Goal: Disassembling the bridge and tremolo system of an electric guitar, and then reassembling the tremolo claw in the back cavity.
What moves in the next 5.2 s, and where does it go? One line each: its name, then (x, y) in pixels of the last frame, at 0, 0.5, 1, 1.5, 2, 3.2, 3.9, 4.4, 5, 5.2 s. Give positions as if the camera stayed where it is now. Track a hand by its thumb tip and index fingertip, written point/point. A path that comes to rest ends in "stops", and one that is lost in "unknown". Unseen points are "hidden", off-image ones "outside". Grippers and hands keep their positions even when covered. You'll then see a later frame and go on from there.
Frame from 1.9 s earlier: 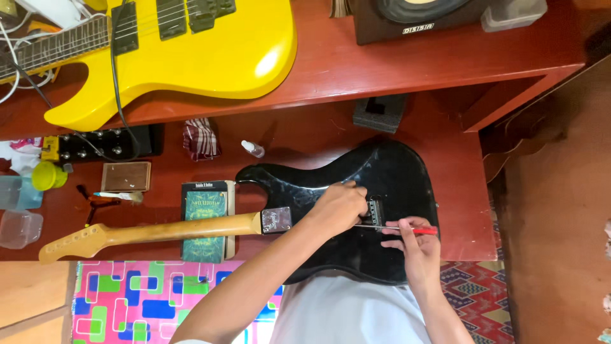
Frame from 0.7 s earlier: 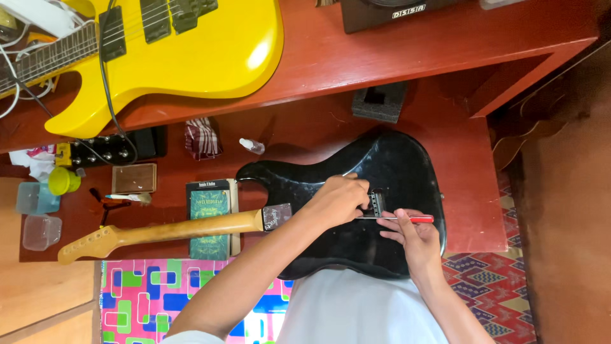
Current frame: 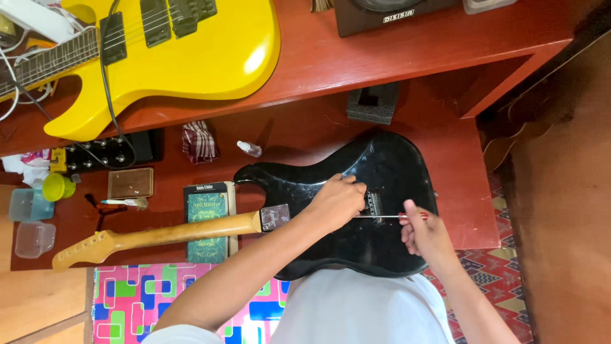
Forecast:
red-handled screwdriver: (391, 217) (389, 219) (388, 217) (388, 216) (388, 218) (389, 212) (387, 213) (422, 209) (373, 198) (377, 199)
left hand: (367, 213)/(359, 206) (371, 201)/(360, 200) (371, 208)/(359, 208) (368, 203)/(360, 205) (366, 206)/(358, 208) (367, 201)/(360, 203) (368, 198)/(360, 202) (358, 221)/(359, 207) stops
right hand: (408, 200)/(400, 224) (408, 220)/(402, 224) (406, 207)/(405, 229) (409, 216)/(399, 219) (410, 218)/(400, 223) (403, 208)/(403, 211) (403, 206)/(401, 212) (456, 220)/(437, 223) (398, 194)/(387, 196) (401, 193)/(390, 196)

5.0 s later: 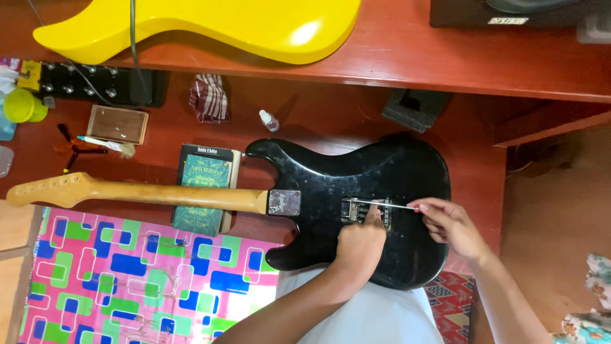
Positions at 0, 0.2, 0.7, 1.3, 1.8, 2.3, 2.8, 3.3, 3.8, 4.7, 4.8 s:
red-handled screwdriver: (393, 205) (396, 207) (398, 205) (397, 204) (399, 204) (404, 206) (398, 205) (421, 239) (403, 228) stops
left hand: (373, 223)/(373, 216) (374, 224)/(377, 213) (376, 224)/(377, 218) (377, 227)/(378, 205) (377, 226)/(376, 206) (376, 219)/(373, 207) (379, 226)/(377, 206) (374, 206)/(379, 214) (377, 194)/(377, 206) stops
right hand: (422, 208)/(408, 207) (424, 208)/(410, 208) (426, 206)/(414, 208) (421, 196)/(413, 209) (427, 192)/(431, 218) (421, 210)/(420, 206) (425, 202)/(432, 213) (455, 239)/(437, 248) (422, 229)/(412, 228) (430, 224)/(424, 242) (427, 222)/(423, 234)

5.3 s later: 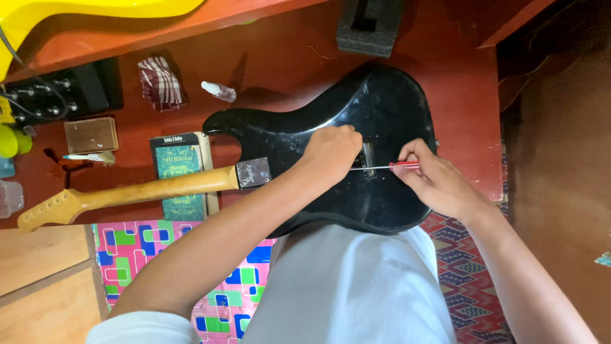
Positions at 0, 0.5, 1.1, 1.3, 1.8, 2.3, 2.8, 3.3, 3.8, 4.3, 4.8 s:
red-handled screwdriver: (384, 167) (382, 169) (393, 150) (363, 153) (361, 151) (368, 149) (374, 148) (382, 150) (375, 151) (416, 174) (375, 172)
left hand: (345, 144)/(346, 153) (344, 146)/(345, 152) (348, 174)/(350, 164) (350, 179)/(352, 167) (355, 179)/(356, 174) (353, 175)/(353, 156) (363, 175)/(365, 174) (359, 173)/(364, 176) (352, 166)/(359, 175) (350, 171)/(355, 178) (339, 142)/(343, 154)
right hand: (401, 172)/(400, 165) (397, 169)/(394, 171) (428, 151)/(411, 156) (391, 147)/(379, 154) (387, 140)/(381, 152) (394, 136)/(407, 150) (397, 127)/(404, 153) (405, 146)/(406, 140) (400, 134)/(405, 147) (450, 176)/(439, 177) (401, 167)/(391, 170)

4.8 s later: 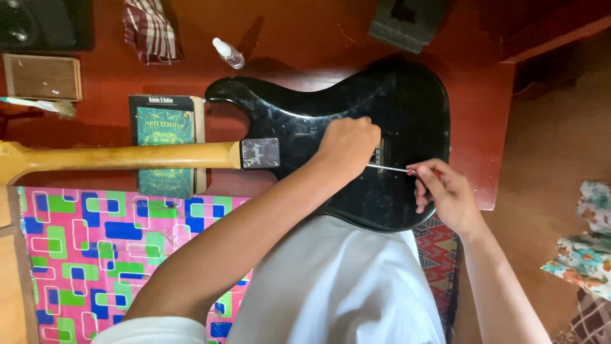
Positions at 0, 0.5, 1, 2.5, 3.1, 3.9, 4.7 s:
red-handled screwdriver: (393, 169) (403, 171) (406, 170) (407, 168) (402, 172) (409, 130) (388, 143)
left hand: (362, 133)/(364, 146) (371, 134)/(370, 144) (371, 140)/(367, 142) (373, 139)/(368, 145) (363, 142)/(375, 148) (374, 168)/(367, 146) (377, 168)/(372, 153)
right hand: (422, 168)/(409, 169) (425, 169)/(412, 172) (427, 178)/(422, 166) (412, 167)/(410, 165) (418, 166)/(412, 180) (444, 130)/(437, 131) (412, 135)/(405, 140)

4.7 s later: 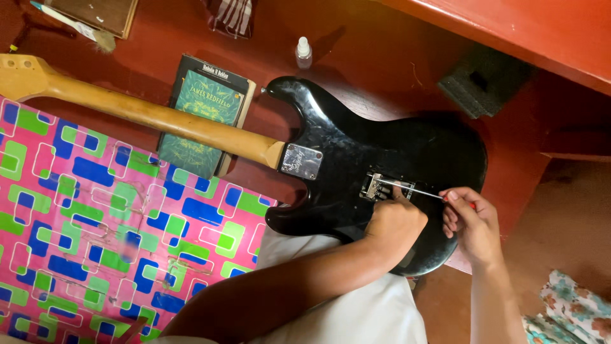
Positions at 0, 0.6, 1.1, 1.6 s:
left hand: (401, 211)/(399, 195) (402, 214)/(403, 208) (397, 212)/(401, 217) (396, 210)/(401, 212)
right hand: (449, 195)/(441, 196) (448, 193)/(438, 199) (456, 202)/(448, 203) (454, 196)/(451, 209)

